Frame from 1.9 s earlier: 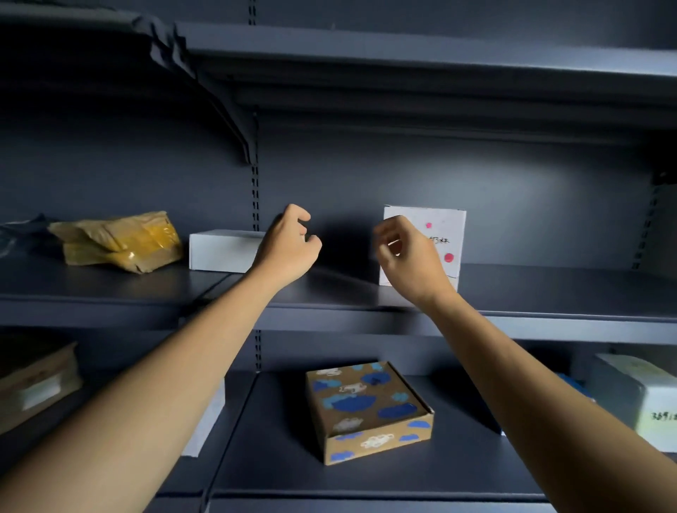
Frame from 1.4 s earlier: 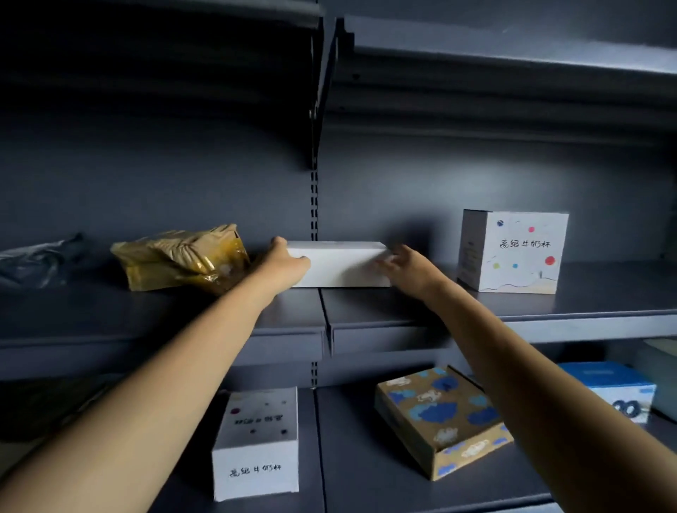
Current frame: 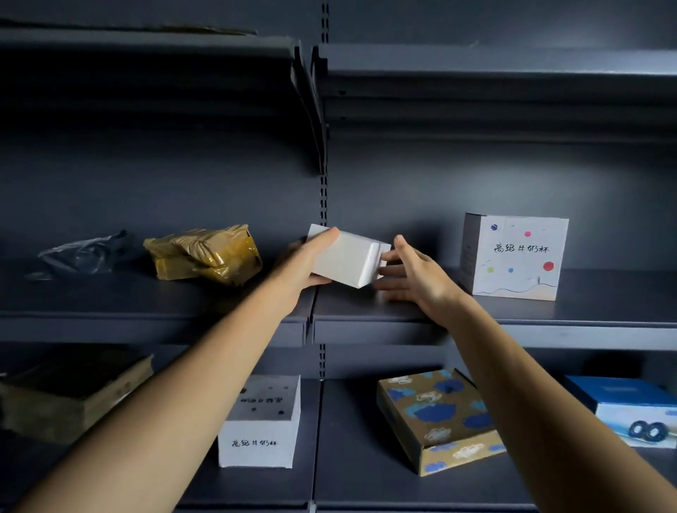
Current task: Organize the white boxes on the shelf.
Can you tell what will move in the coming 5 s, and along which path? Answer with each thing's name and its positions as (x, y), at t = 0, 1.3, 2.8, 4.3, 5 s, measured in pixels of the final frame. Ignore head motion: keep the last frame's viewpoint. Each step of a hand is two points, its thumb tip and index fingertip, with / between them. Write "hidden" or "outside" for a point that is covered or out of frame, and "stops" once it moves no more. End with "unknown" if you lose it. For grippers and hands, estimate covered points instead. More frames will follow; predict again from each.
plain flat white box: (347, 256) (349, 258) (349, 252) (356, 267) (379, 268)
left hand: (338, 230)/(333, 235) (313, 242)/(286, 223) (306, 223)/(300, 240) (310, 259)/(317, 234) (166, 227)/(173, 210)
right hand: (395, 237)/(380, 261) (395, 235)/(394, 237) (396, 268)/(405, 251) (388, 254)/(390, 230) (236, 251)/(248, 228)

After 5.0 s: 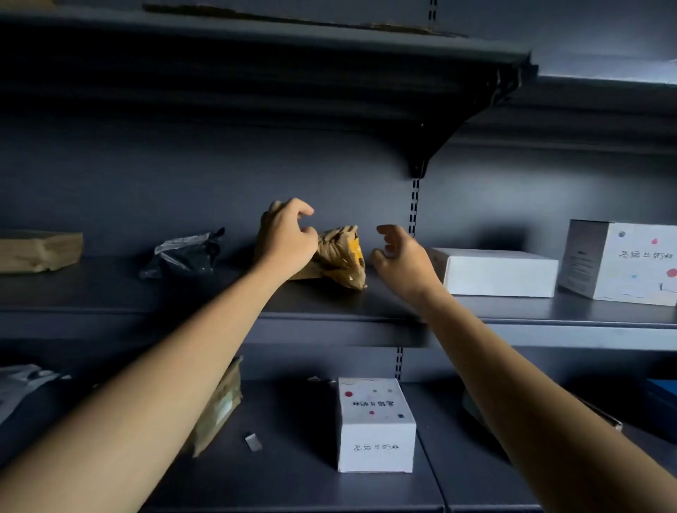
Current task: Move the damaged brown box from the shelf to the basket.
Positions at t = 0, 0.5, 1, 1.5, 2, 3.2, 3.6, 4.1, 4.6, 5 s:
crumpled brown box with yellow tape: (326, 257) (318, 243) (322, 239) (306, 240) (325, 230) (325, 243) (301, 239) (312, 226) (330, 219) (324, 209)
left hand: (304, 226)/(308, 210) (288, 236)/(276, 233) (288, 218)/(270, 214) (270, 228)/(272, 234) (291, 214)/(292, 229) (287, 228)/(277, 223) (260, 195)/(253, 206) (273, 222)/(264, 220) (298, 246)/(282, 253) (301, 252)/(291, 259)
right hand: (374, 253)/(377, 229) (350, 233)/(356, 253) (358, 232)/(360, 238) (344, 237)/(349, 250) (344, 226)/(338, 237) (379, 222)/(369, 237) (337, 230)/(342, 237) (356, 227)/(367, 233) (354, 235)/(371, 221) (333, 261)/(352, 210)

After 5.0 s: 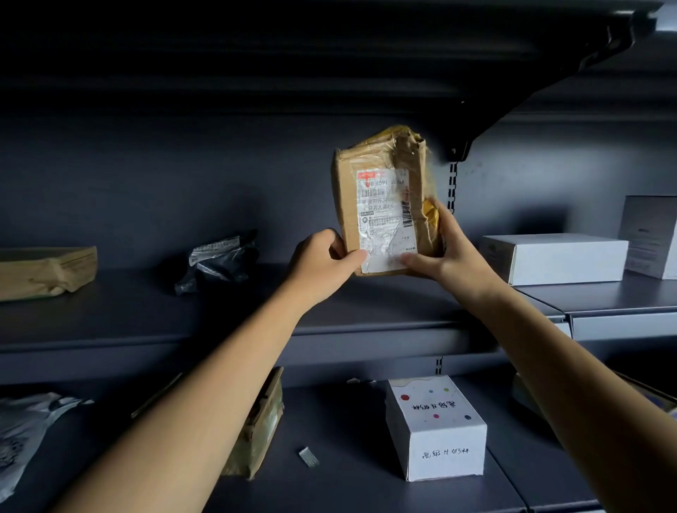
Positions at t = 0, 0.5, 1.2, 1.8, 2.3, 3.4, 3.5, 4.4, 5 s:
crumpled brown box with yellow tape: (386, 203) (387, 200) (412, 208) outside hidden hidden hidden hidden hidden
left hand: (370, 253)/(349, 261) (365, 237)/(352, 252) (386, 244)/(366, 229) outside unknown
right hand: (400, 261)/(415, 201) (402, 264)/(421, 197) (429, 277)/(456, 206) outside unknown

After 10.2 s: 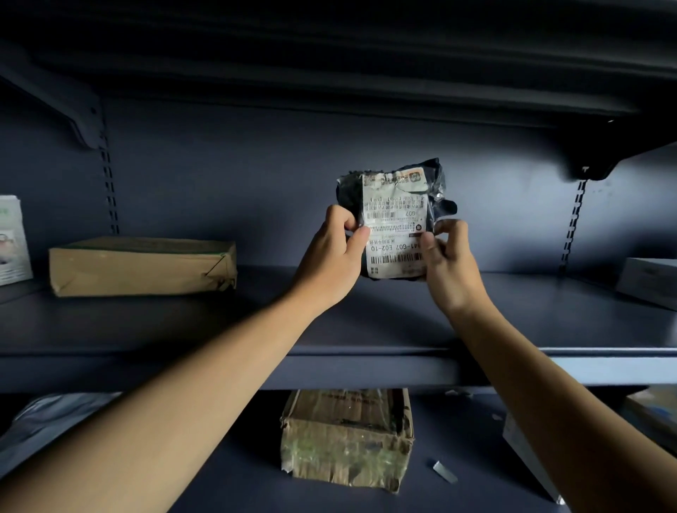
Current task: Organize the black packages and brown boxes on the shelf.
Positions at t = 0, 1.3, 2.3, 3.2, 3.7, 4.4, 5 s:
small black plastic package: (394, 220) (362, 224) (387, 237) (373, 275) stops
brown printed box with green stripe: (144, 268) (144, 268) (144, 268) (144, 268) (163, 266) (179, 229) (172, 231)
left hand: (363, 224)/(350, 229) (380, 225)/(358, 225) (338, 237)/(358, 229) (279, 248)/(299, 232) (77, 218)/(83, 209) (82, 257)/(82, 227) (41, 191)/(80, 225)
right hand: (423, 231)/(430, 231) (399, 263)/(377, 232) (405, 242)/(416, 246) (360, 253)/(345, 231) (226, 253)/(238, 250) (194, 257)/(229, 240) (198, 265)/(199, 216)

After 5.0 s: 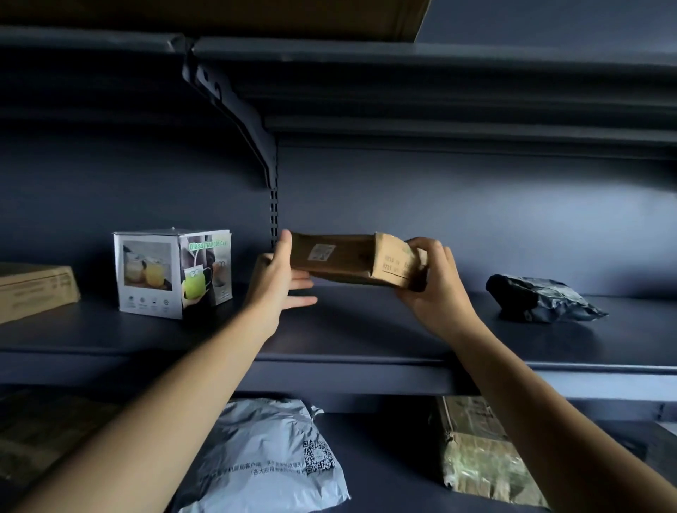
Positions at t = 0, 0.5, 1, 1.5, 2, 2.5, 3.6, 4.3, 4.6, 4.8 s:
brown printed box with green stripe: (354, 259) (356, 271) (345, 271) (356, 264) (366, 256) (360, 263) (343, 245) (367, 255) (364, 253) (359, 252)
left hand: (287, 229)/(299, 255) (302, 237)/(295, 256) (309, 236)/(279, 252) (320, 268)/(298, 247) (328, 270)/(295, 234) (322, 281)/(327, 239) (339, 248)/(323, 235) (312, 283)/(315, 217) (310, 254)/(298, 238) (302, 255)/(304, 238)
right hand: (399, 289)/(404, 248) (402, 293)/(404, 254) (426, 257)/(413, 263) (402, 270)/(427, 251) (413, 277)/(434, 247) (410, 275)/(415, 229) (375, 298)/(351, 275) (414, 280)/(426, 258) (424, 262)/(432, 253) (422, 261)/(429, 256)

